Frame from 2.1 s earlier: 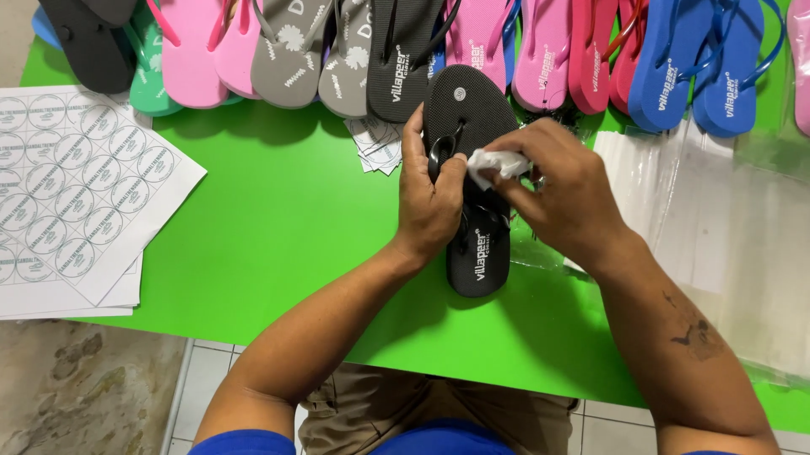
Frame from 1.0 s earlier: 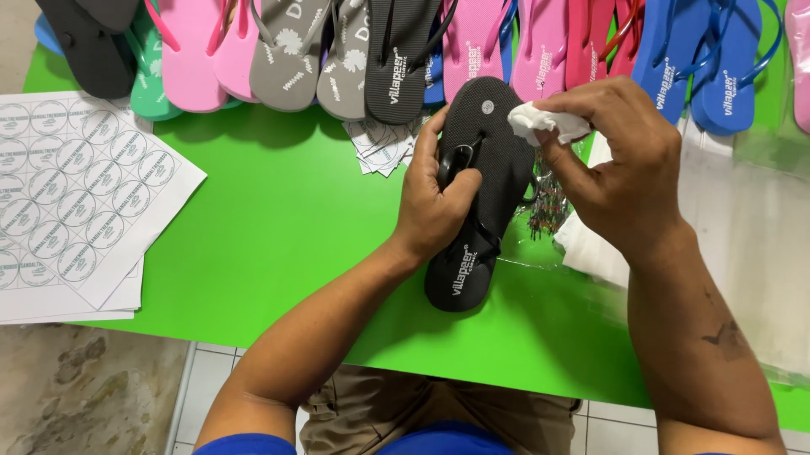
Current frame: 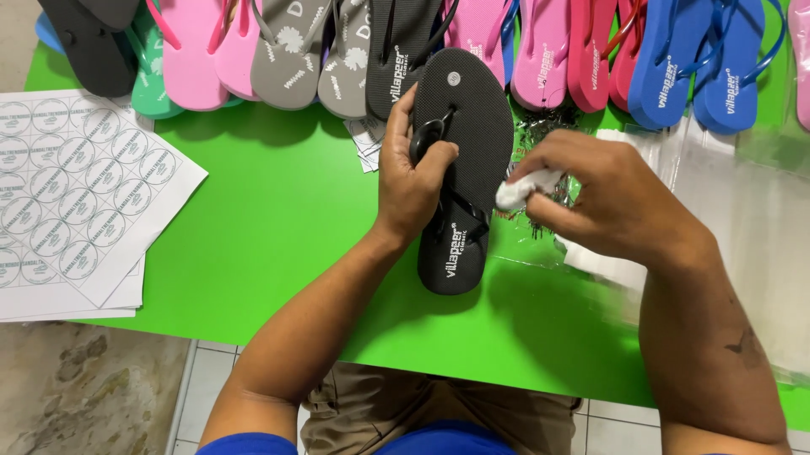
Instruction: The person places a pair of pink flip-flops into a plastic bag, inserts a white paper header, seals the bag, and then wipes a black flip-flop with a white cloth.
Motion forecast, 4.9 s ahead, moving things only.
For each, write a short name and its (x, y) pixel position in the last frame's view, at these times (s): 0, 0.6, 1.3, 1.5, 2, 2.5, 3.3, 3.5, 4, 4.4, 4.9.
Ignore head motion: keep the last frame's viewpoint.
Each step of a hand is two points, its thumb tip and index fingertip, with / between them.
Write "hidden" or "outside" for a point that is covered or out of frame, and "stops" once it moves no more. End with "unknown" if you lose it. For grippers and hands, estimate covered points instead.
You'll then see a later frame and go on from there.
black flip-flop: (463, 172) (459, 171) (455, 169) (449, 166) (460, 156) (467, 160) (472, 159) (479, 154) (493, 154) (460, 123) (449, 114)
white cloth: (526, 190) (498, 183) (501, 168) (513, 185) (508, 187) (558, 137) (554, 121) (592, 100) (508, 134) (489, 175) (469, 192)
left hand: (452, 144)/(432, 86) (454, 142)/(425, 84) (455, 136)/(423, 82) (443, 124)/(413, 81) (372, 103)/(430, 80) (427, 107)/(490, 112) (428, 113)/(474, 114) (420, 117)/(481, 104) (472, 142)/(520, 149) (434, 113)/(493, 120) (422, 108)/(469, 106)
right hand: (526, 191)/(518, 181) (495, 196)/(488, 175) (504, 182)/(498, 159) (512, 192)/(511, 179) (505, 199)/(493, 186) (553, 156)/(541, 135) (557, 129)/(562, 115) (583, 107)/(602, 105) (529, 141)/(516, 112) (483, 180)/(490, 172) (465, 196)/(462, 179)

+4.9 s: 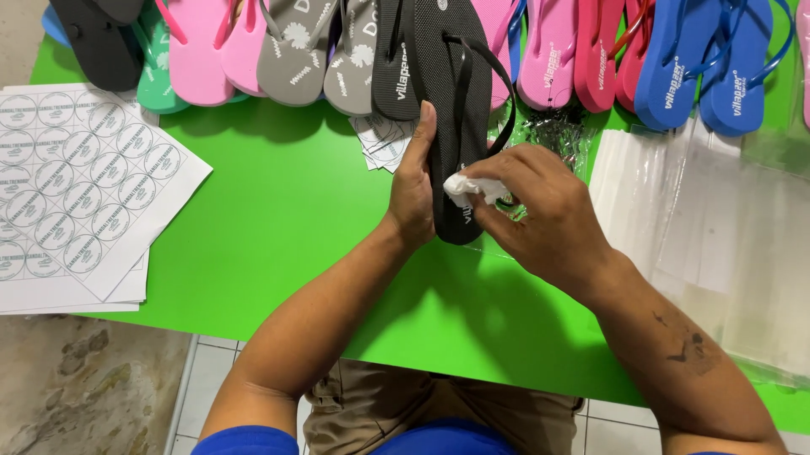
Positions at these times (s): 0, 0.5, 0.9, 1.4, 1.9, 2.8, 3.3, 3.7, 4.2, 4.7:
black flip-flop: (456, 111) (438, 109) (450, 121) (524, 210) (520, 207) (504, 174) (475, 132) (425, 104) (369, 95) (379, 108)
white cloth: (475, 190) (489, 220) (522, 205) (641, 88) (675, 73) (637, 98) (551, 144) (494, 191) (508, 201) (462, 231)
left hand: (428, 105)/(475, 104) (401, 97)/(459, 92) (475, 128)/(468, 117) (511, 229)/(504, 221) (510, 221)/(511, 214) (500, 179)/(502, 175) (471, 129)/(477, 130) (418, 89)/(429, 88) (353, 76)/(366, 75) (366, 86)/(371, 91)
right hand: (470, 194)/(468, 177) (484, 235)/(476, 214) (508, 221)/(507, 195) (619, 89)/(617, 71) (645, 82)/(664, 58) (603, 87)/(621, 81) (527, 140)/(539, 127) (480, 198)/(476, 183) (484, 193)/(495, 180) (445, 230)/(447, 211)

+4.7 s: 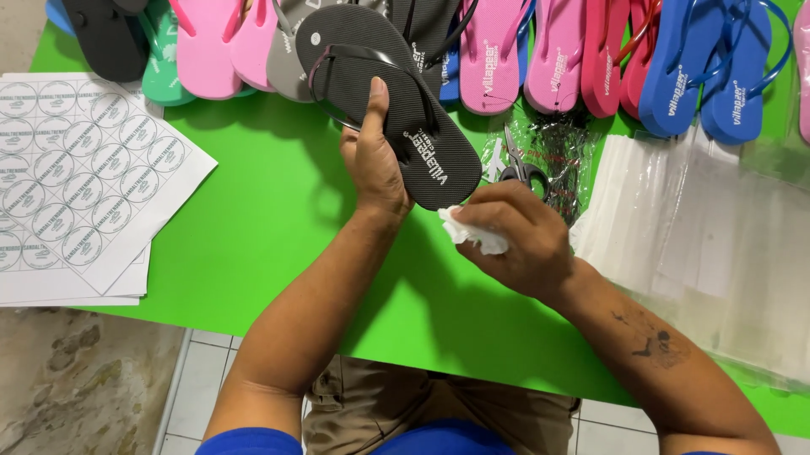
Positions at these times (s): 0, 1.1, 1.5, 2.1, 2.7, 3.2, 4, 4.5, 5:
black flip-flop: (390, 107) (450, 115) (422, 101) (524, 215) (507, 152) (435, 101) (438, 75) (516, 228) (496, 236)
white cloth: (472, 231) (521, 187) (509, 207) (653, 104) (631, 116) (508, 188) (569, 161) (657, 150) (617, 106)
left hand: (379, 85)/(382, 90) (447, 99)/(448, 85) (418, 86)/(403, 67) (517, 214)/(525, 202) (495, 149)/(502, 123) (417, 85)/(412, 69) (299, 105)/(366, 57) (470, 138)/(521, 169) (517, 206)/(533, 206)
right hand: (454, 230)/(458, 211) (501, 190)/(500, 175) (490, 214)/(488, 198) (650, 109)/(649, 87) (609, 113)/(617, 97) (497, 195)/(497, 178) (550, 158)/(560, 151) (627, 165)/(637, 164) (590, 120)/(584, 98)

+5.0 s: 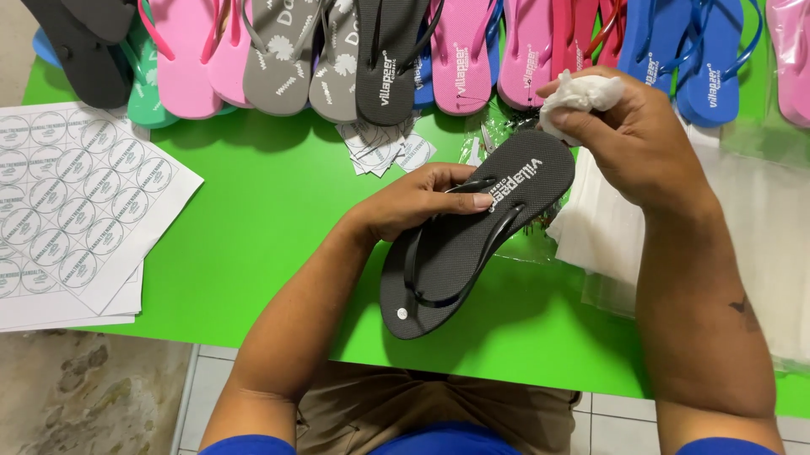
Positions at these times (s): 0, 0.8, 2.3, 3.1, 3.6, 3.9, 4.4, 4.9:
black flip-flop: (471, 234) (464, 212) (376, 114) (474, 101) (505, 195) (494, 201) (488, 175) (490, 190)
white cloth: (578, 99) (590, 85) (506, 180) (638, 85) (603, 107) (589, 112) (571, 120) (569, 122)
left hand: (487, 203)/(506, 201) (476, 174)/(490, 174) (325, 91)/(334, 76) (295, 113)/(353, 103) (518, 204)/(500, 164) (494, 180)/(487, 166) (444, 146)/(470, 121) (482, 155)/(483, 136)
right hand: (554, 114)/(547, 93) (567, 94)/(582, 73) (501, 195)/(490, 177) (606, 61)/(589, 88) (551, 88)/(564, 134) (536, 94)/(546, 138) (522, 102)/(537, 146) (538, 96)/(572, 152)

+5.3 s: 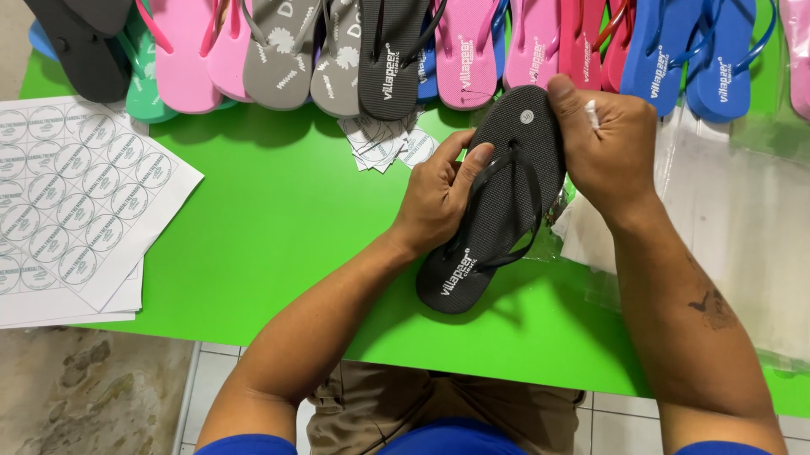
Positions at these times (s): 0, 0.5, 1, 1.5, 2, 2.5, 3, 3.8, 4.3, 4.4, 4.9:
black flip-flop: (496, 200) (484, 183) (492, 198) (478, 241) (494, 244) (503, 226) (490, 235) (499, 259) stops
black flip-flop: (392, 51) (392, 51) (392, 51) (392, 51) (392, 51) (392, 51) (389, 48) (407, 45) (566, 67) (546, 90) (457, 166)
white cloth: (592, 115) (587, 116) (571, 223) (526, 259) (539, 259) (560, 241) (547, 244) (587, 207) (625, 113) (619, 120) (522, 184)
left hand: (484, 153)/(493, 140) (444, 132)/(457, 132) (453, 143)/(460, 134) (446, 114)/(457, 125) (440, 112)/(447, 127) (370, 88)/(359, 72) (427, 102)/(358, 61) (441, 97)/(362, 52) (505, 187)/(455, 112) (444, 159)/(446, 94) (440, 106)/(439, 116)
right hand: (550, 83)/(578, 142) (543, 97)/(543, 122) (524, 210)/(543, 192) (491, 240)/(506, 242) (503, 237)/(522, 244) (527, 218)/(546, 233) (511, 224)/(532, 238) (548, 186)/(555, 189) (566, 87)/(596, 136) (557, 105)/(578, 141) (475, 182)/(484, 197)

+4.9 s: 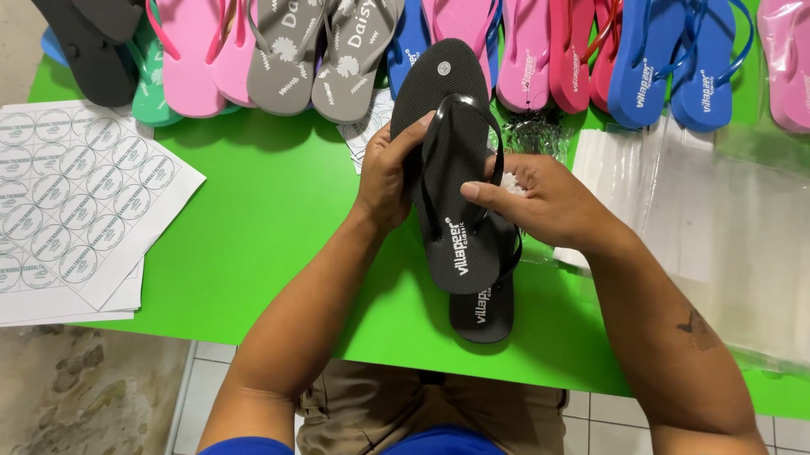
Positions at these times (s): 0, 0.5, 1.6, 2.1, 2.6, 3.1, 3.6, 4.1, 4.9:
black flip-flop: (448, 164) (451, 188) (456, 199) (456, 198) (434, 166) (441, 177) (454, 173) (448, 160) (424, 144)
white cloth: (513, 186) (575, 110) (540, 125) (523, 142) (495, 156) (504, 154) (535, 132) (522, 138) (481, 175)
left hand: (434, 112)/(434, 122) (442, 129)/(448, 140) (454, 135)/(456, 148) (459, 141)/(456, 154) (406, 109)/(410, 127) (430, 116)/(425, 136) (467, 150)/(467, 154) (456, 128)/(460, 140) (420, 114)/(417, 119)
right hand: (467, 184)/(477, 199) (562, 97)/(531, 97) (544, 126)/(524, 102) (501, 148)/(496, 135) (478, 160)/(465, 190) (484, 153)/(469, 183) (509, 126)/(502, 155) (497, 133)/(484, 159) (472, 168)/(482, 161)

